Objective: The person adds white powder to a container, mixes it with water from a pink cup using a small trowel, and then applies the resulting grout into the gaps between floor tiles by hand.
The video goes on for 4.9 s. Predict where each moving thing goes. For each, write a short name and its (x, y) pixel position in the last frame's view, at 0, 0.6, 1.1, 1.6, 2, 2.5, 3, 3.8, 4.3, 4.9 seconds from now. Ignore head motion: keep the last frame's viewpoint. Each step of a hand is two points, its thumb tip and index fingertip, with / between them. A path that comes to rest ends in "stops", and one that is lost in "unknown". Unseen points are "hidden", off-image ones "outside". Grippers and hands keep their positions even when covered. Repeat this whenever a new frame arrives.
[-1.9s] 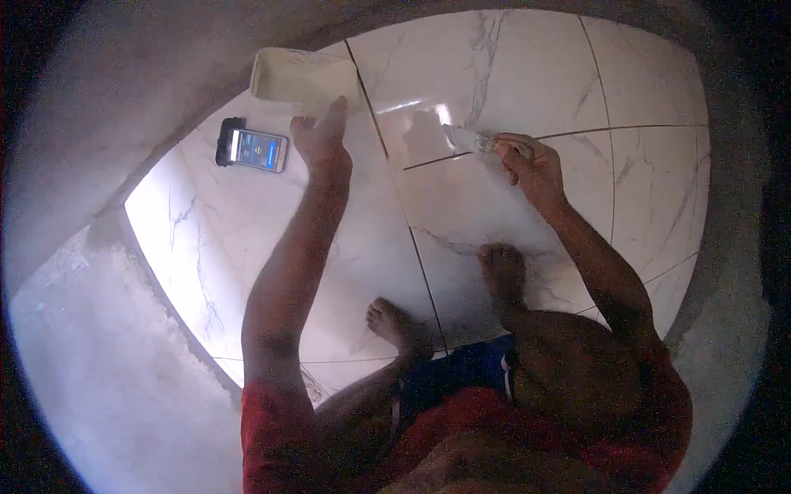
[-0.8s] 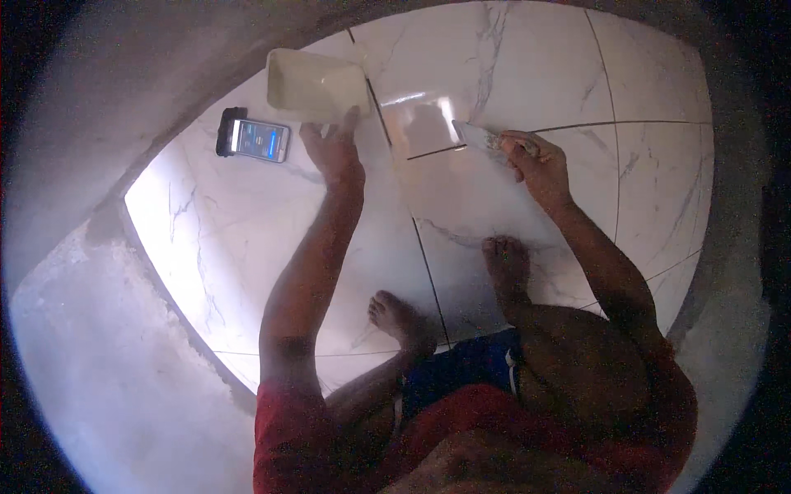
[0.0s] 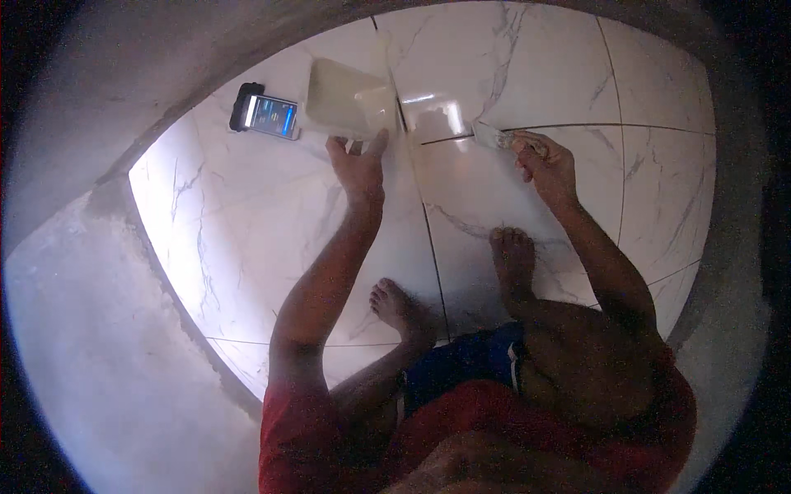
white rectangular plastic container: (350, 101) (356, 119) (361, 127) (355, 132) (323, 137) (311, 240) (322, 247) (318, 250) (318, 245) (318, 243)
small metal trowel: (502, 140) (497, 146) (496, 148) (491, 146) (455, 122) (406, 119) (388, 36) (381, 36) (413, 55) (420, 32)
left hand: (385, 134)/(348, 126) (392, 154)/(354, 143) (394, 164)/(353, 151) (389, 166)/(354, 156) (340, 174)/(340, 168) (329, 287)/(325, 259) (337, 289)/(334, 263) stops
right hand: (517, 143)/(515, 138) (515, 152)/(513, 144) (515, 156)/(511, 146) (509, 154)/(507, 145) (453, 123)/(461, 115) (398, 108)/(421, 105) (394, 19)/(404, 24) (386, 28)/(400, 25) (426, 68)/(416, 52) (439, 38)/(421, 25)

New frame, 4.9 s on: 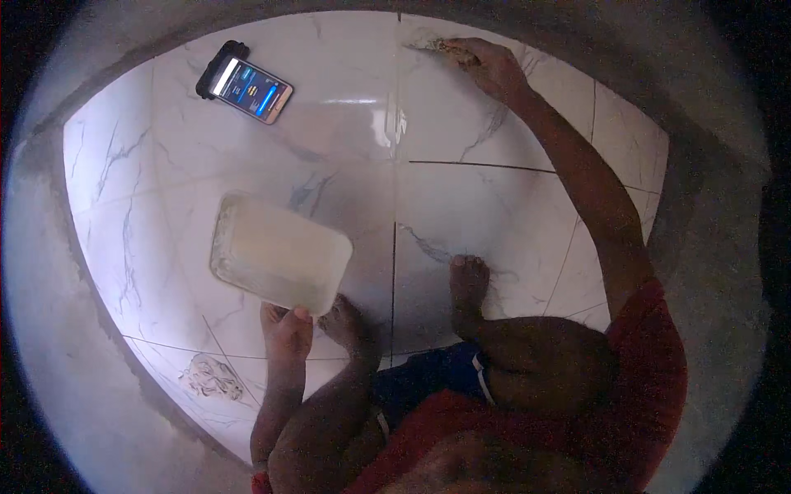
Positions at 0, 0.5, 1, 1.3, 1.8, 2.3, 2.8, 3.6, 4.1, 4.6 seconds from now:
small metal trowel: (441, 46) (442, 34) (438, 31) (432, 29) (436, 25) (433, 28) (431, 39) (410, 42) (403, 36) (410, 34)
right hand: (458, 58)/(446, 39) (456, 45)/(445, 26) (453, 48)/(447, 26) (451, 39)/(442, 21) (447, 37)/(441, 16) (444, 38)/(440, 20) (444, 55)/(440, 35) (417, 62)/(418, 42) (413, 55)/(414, 41) (418, 52)/(419, 41)

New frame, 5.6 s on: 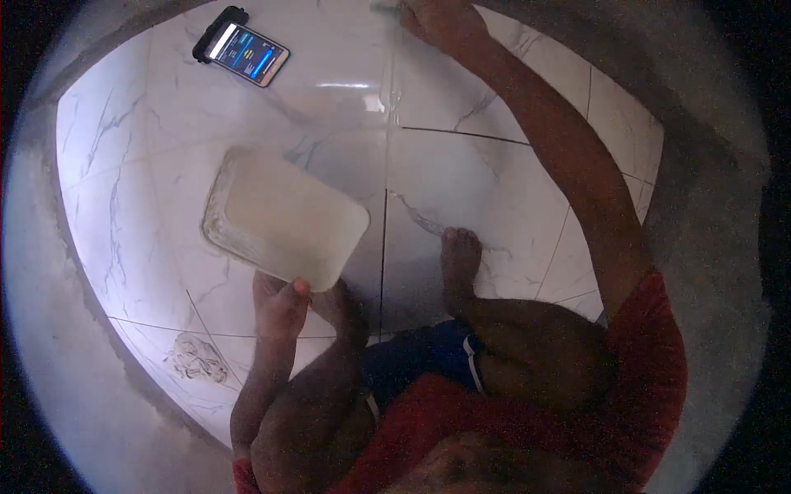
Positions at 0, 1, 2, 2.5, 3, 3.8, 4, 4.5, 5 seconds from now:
white rectangular plastic container: (284, 219) (275, 219) (274, 215) stops
small metal trowel: (393, 10) (408, 87) (407, 66) (407, 56) (399, 110) (414, 125) (407, 139) (410, 126) (439, 126)
left hand: (298, 282)/(288, 238) (291, 287)/(285, 244) (288, 283)/(285, 247) stops
right hand: (408, 10)/(420, 8) (428, 95)/(433, 84) (418, 8)/(441, 7) (409, 51)/(427, 44) (412, 115)/(427, 110) (434, 144)/(440, 138) (419, 149)/(434, 146) (428, 141)/(431, 128) (466, 143)/(447, 125)

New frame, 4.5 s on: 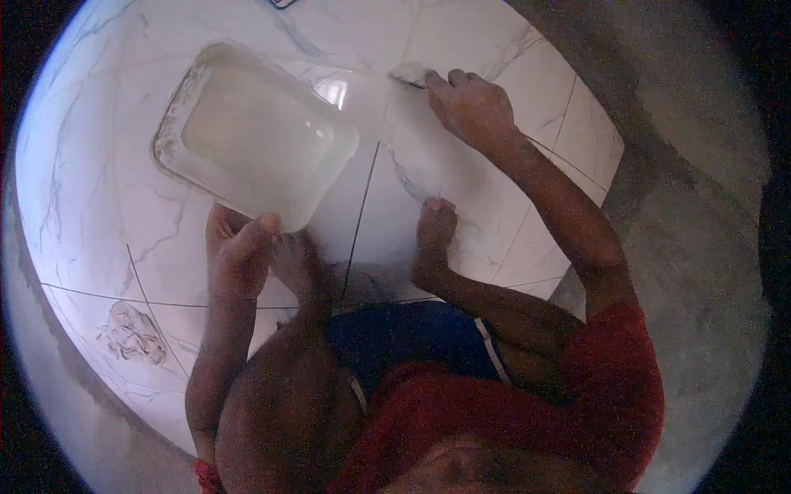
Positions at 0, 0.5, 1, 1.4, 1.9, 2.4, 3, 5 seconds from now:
white rectangular plastic container: (253, 136) (255, 134) (255, 137) (259, 132) (257, 132) (263, 133) (262, 137) (285, 137)
small metal trowel: (418, 78) (444, 86) (443, 84) (440, 94) (424, 122) (424, 100) (420, 73) (449, 101)
left hand: (268, 215)/(259, 175) (266, 218)/(256, 179) (264, 214)/(259, 173) (267, 212)/(262, 174) (262, 211)/(258, 170) (268, 212)/(263, 167) (269, 214)/(261, 176) (295, 207)/(282, 171)
right hand: (434, 95)/(439, 84) (468, 106)/(453, 85) (460, 102)/(455, 82) (452, 113)/(453, 96) (434, 148)/(439, 125) (429, 126)/(442, 113) (442, 94)/(438, 72) (460, 120)/(463, 107)

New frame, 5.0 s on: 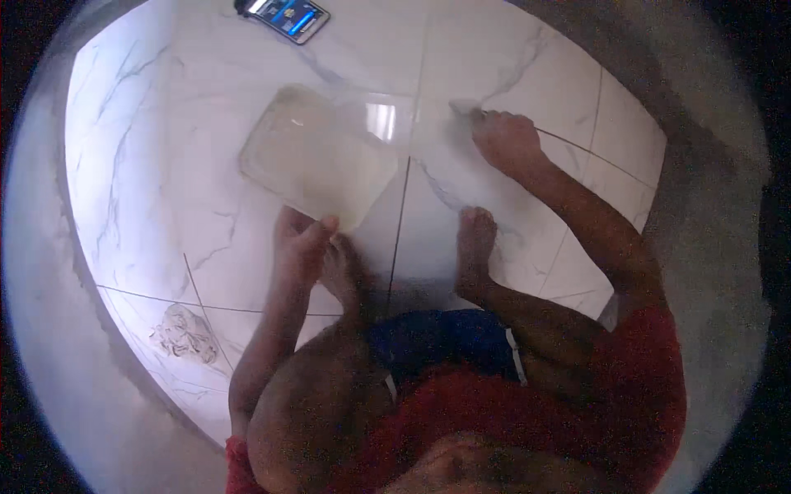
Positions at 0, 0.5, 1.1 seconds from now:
white rectangular plastic container: (319, 158) (329, 149) (387, 95)
small metal trowel: (470, 112) (478, 116) (533, 158)
left hand: (329, 217)/(320, 188) (344, 208)/(329, 171) (387, 155)/(372, 120)
right hand: (482, 129)/(485, 116) (499, 140)/(496, 120) (540, 178)/(544, 158)

